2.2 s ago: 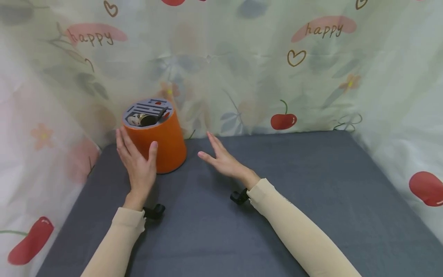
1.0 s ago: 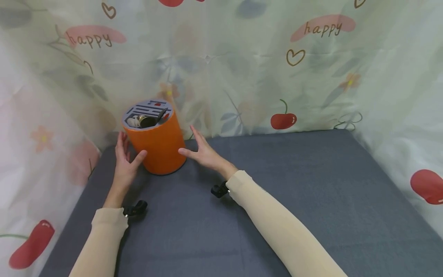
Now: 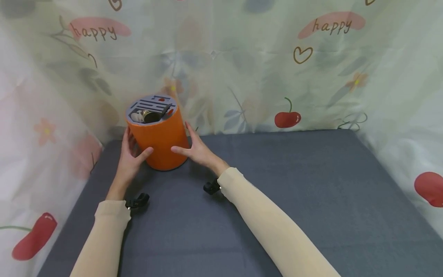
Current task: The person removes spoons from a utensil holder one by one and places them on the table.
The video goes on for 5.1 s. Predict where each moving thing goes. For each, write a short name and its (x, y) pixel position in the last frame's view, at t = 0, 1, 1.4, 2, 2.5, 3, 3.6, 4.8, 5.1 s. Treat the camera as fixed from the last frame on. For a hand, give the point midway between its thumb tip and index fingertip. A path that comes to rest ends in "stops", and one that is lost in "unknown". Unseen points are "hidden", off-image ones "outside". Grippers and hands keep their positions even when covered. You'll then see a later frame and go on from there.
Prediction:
orange cylindrical utensil holder: (159, 135) (159, 135) (159, 135) (159, 135) (169, 130) (193, 130) (228, 132) (281, 140) (287, 141)
left hand: (144, 135) (147, 140) (148, 140) (148, 139) (158, 135) (181, 135) (213, 136) (260, 146) (266, 148)
right hand: (181, 133) (180, 134) (180, 135) (181, 134) (192, 131) (215, 132) (247, 134) (294, 143) (299, 144)

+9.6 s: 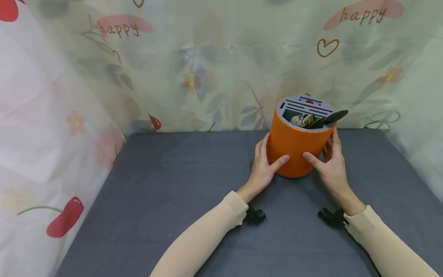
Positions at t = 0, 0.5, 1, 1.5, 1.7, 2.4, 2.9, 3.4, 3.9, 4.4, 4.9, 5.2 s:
left hand: (276, 143) (275, 144) (268, 140) (264, 135) (267, 131) (277, 118) (281, 111) (288, 111) (291, 114) (295, 115) (297, 118) (299, 115)

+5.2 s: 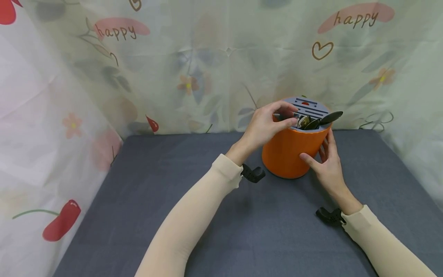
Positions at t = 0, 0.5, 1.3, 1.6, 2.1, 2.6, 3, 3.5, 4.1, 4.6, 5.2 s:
silver metal spoon: (295, 121) (295, 121) (296, 120) (298, 112) (297, 98) (283, 80) (258, 77) (234, 91) (200, 108) (178, 121) (167, 133)
left hand: (295, 117) (296, 116) (295, 116) (297, 106) (297, 82) (278, 54) (254, 47) (235, 63) (202, 84) (178, 96) (170, 108)

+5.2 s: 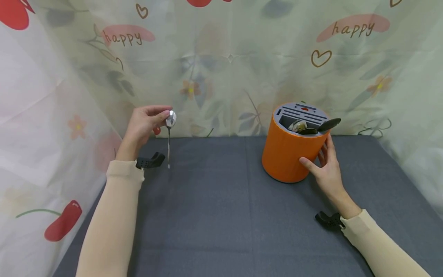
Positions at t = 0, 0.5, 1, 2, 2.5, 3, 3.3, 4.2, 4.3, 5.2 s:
silver metal spoon: (170, 135) (162, 145) (150, 156) (134, 179) (130, 181) stops
left hand: (173, 111) (167, 120) (158, 131) (148, 153) (147, 156) (145, 159) (144, 159) (142, 154) (143, 152) (153, 136)

